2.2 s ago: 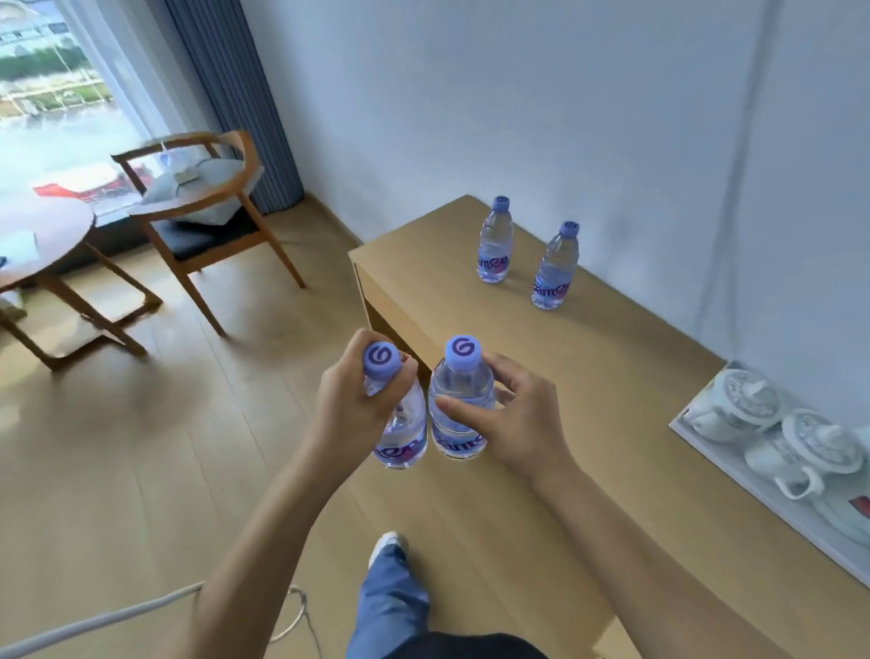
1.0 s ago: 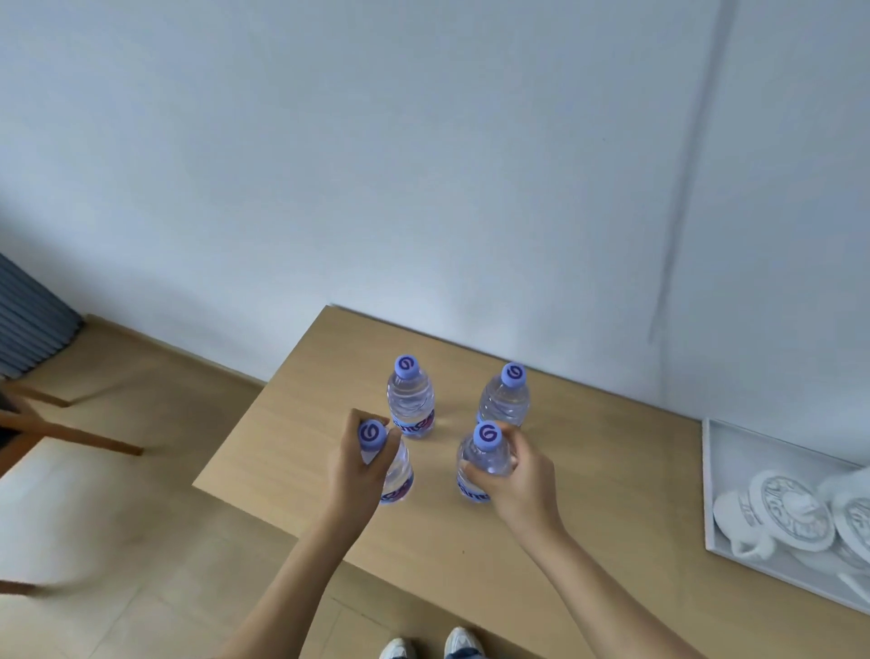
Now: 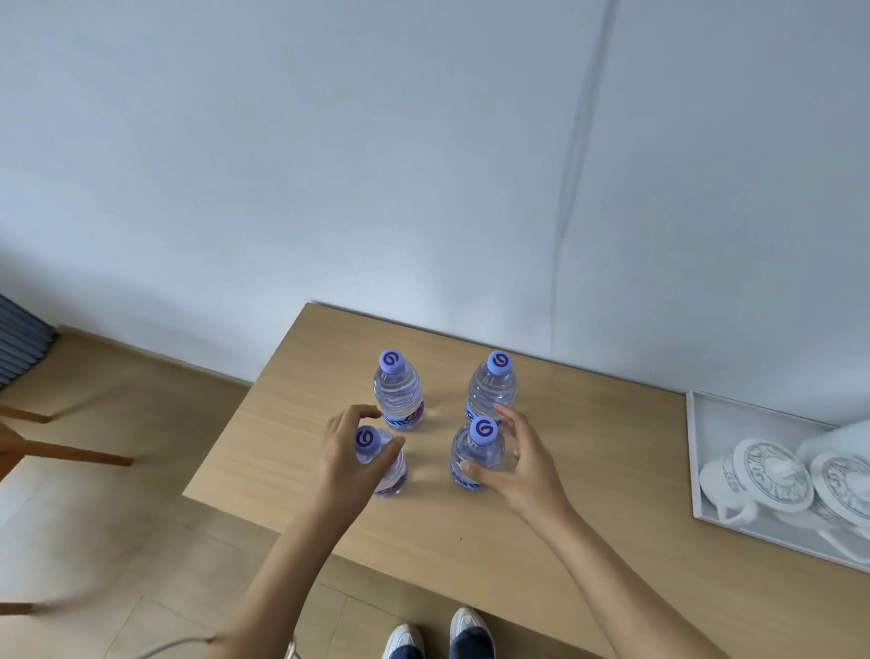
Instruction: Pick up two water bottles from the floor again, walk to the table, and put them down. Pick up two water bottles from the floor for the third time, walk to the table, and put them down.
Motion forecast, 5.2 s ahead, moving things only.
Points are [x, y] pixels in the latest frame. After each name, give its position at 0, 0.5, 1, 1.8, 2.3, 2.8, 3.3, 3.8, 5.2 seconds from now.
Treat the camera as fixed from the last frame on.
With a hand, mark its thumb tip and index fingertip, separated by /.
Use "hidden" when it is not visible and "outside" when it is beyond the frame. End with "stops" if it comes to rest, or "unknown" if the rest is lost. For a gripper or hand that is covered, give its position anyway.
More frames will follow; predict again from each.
left hand: [399, 443]/[385, 416] [535, 571]/[535, 523] outside unknown
right hand: [462, 469]/[490, 410] [573, 589]/[632, 541] outside unknown

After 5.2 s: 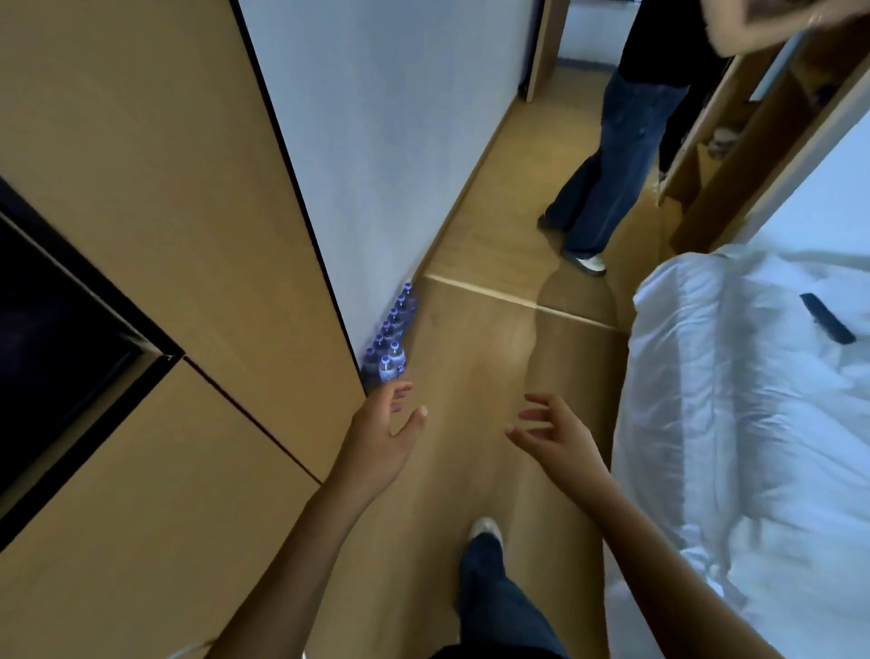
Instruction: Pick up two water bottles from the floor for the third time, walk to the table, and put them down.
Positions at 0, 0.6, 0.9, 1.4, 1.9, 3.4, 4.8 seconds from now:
clear water bottle with purple cap: [387, 371] [387, 371] [387, 371] [387, 371] [387, 371] [393, 343] [432, 469]
clear water bottle with purple cap: [397, 357] [397, 357] [397, 357] [397, 357] [397, 357] [401, 332] [364, 426]
left hand: [423, 408]/[417, 384] [437, 252]/[431, 243] [421, 223]/[412, 221] [394, 239]/[384, 240] [393, 318]/[385, 320] [398, 336]/[384, 338] [422, 431]/[396, 481]
right hand: [504, 424]/[521, 393] [488, 242]/[492, 228] [465, 206]/[467, 195] [437, 215]/[430, 207] [417, 290]/[410, 284] [404, 337]/[394, 327] [391, 428]/[322, 443]

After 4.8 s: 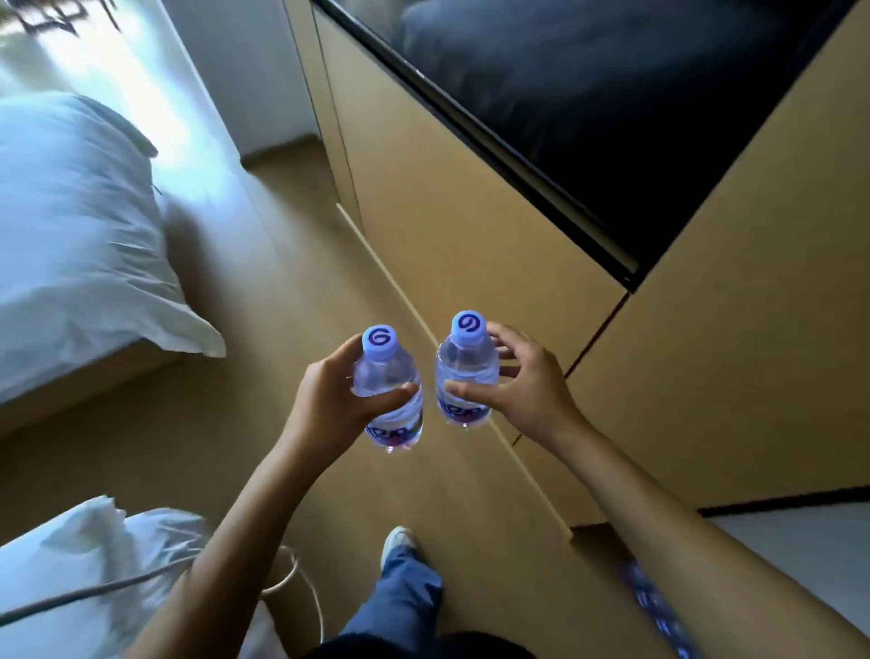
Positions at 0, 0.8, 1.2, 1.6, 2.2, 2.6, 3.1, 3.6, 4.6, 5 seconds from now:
clear water bottle with purple cap: [389, 390] [199, 127] [157, 51] [95, 1] outside outside outside outside outside outside
clear water bottle with purple cap: [466, 371] [265, 125] [219, 59] [153, 12] outside outside outside outside outside outside
left hand: [414, 389]/[397, 354] [217, 122]/[196, 103] [169, 42]/[154, 33] outside outside outside outside outside outside outside
right hand: [446, 386]/[468, 329] [248, 125]/[252, 90] [202, 57]/[205, 28] [137, 7]/outside outside outside outside outside outside outside

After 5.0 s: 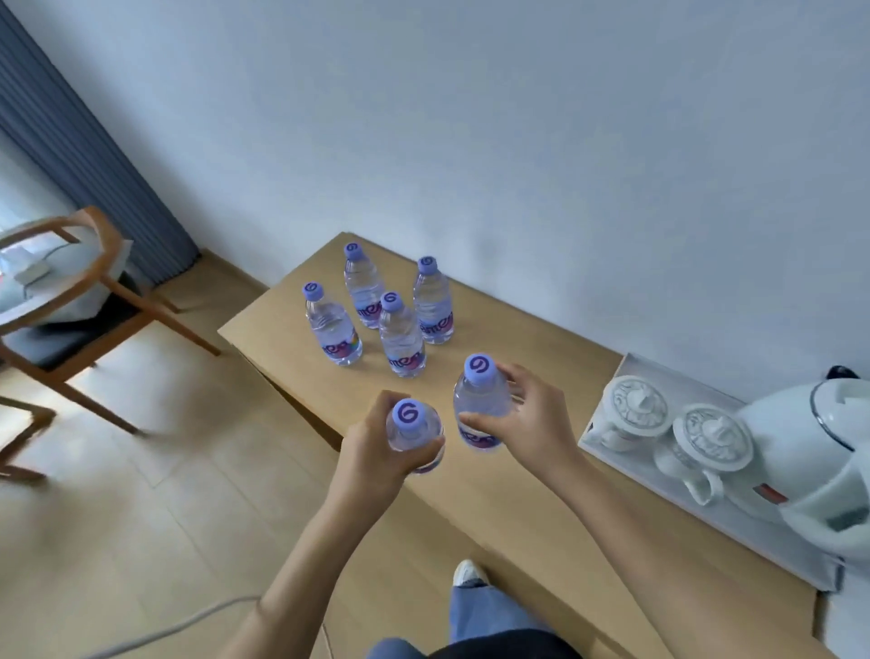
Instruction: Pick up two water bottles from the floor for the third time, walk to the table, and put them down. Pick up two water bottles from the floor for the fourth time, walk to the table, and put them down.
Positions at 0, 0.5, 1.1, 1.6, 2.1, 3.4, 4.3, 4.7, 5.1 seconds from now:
clear water bottle with purple cap: [415, 435] [449, 381] [449, 373] [448, 383] [448, 383] hidden hidden hidden hidden
clear water bottle with purple cap: [481, 402] [515, 365] [518, 371] [518, 373] [518, 373] hidden hidden hidden hidden
left hand: [444, 442]/[418, 409] [465, 388]/[446, 364] [467, 386]/[447, 351] [443, 419]/[432, 369] outside/[569, 646] unknown
right hand: [463, 418]/[475, 373] [495, 375]/[521, 344] [496, 385]/[535, 346] [487, 443]/[559, 415] outside unknown

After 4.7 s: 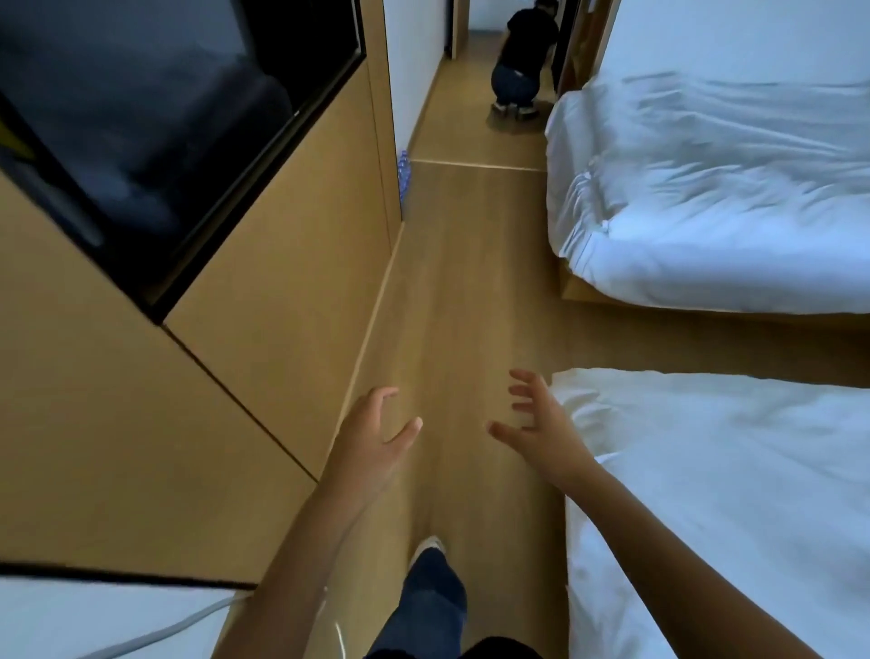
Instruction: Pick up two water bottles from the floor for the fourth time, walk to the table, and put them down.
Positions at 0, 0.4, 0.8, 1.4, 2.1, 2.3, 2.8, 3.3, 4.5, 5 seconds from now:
left hand: [420, 415]/[399, 382] [413, 246]/[400, 231] [420, 142]/[408, 135] [433, 66]/[426, 64] [445, 25]/[440, 20] [436, 25]/[430, 21] [414, 15]/[404, 18] [409, 25]/[399, 30] [410, 147]/[400, 149] [407, 164]/[395, 165]
right hand: [482, 421]/[507, 371] [459, 272]/[480, 244] [456, 158]/[471, 143] [459, 78]/[472, 71] [471, 33]/[475, 28] [459, 29]/[461, 24] [433, 16]/[431, 14] [420, 20]/[413, 20] [413, 141]/[404, 140] [410, 166]/[401, 164]

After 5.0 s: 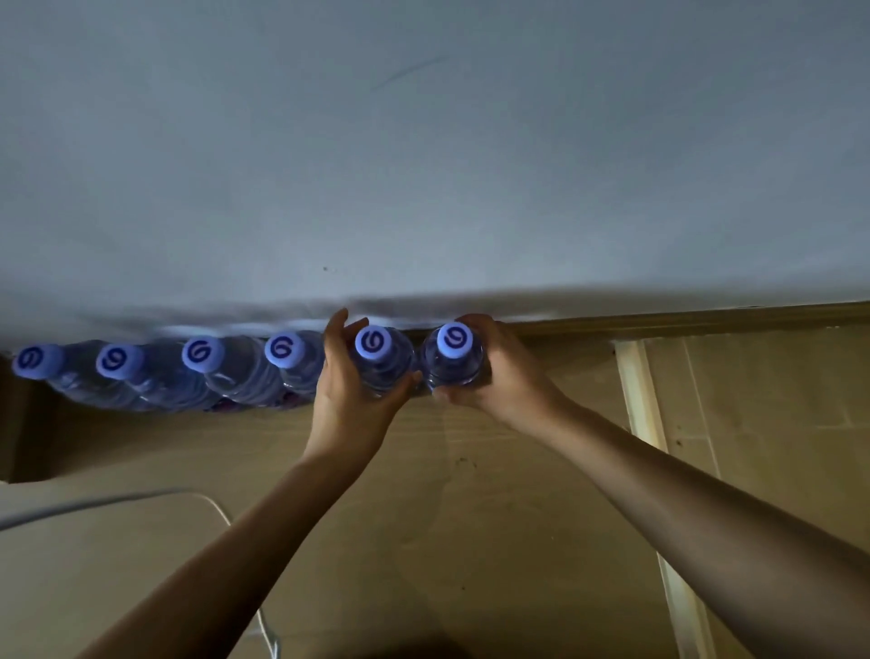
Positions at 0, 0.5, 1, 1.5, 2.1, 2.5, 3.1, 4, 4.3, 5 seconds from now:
clear water bottle with purple cap: [383, 359] [397, 392] hidden hidden hidden hidden hidden hidden hidden hidden
clear water bottle with purple cap: [453, 356] [469, 381] hidden hidden hidden hidden hidden hidden hidden hidden
left hand: [417, 378]/[351, 310] [428, 403]/[401, 361] unknown
right hand: [436, 395]/[454, 334] [446, 416]/[466, 359] unknown

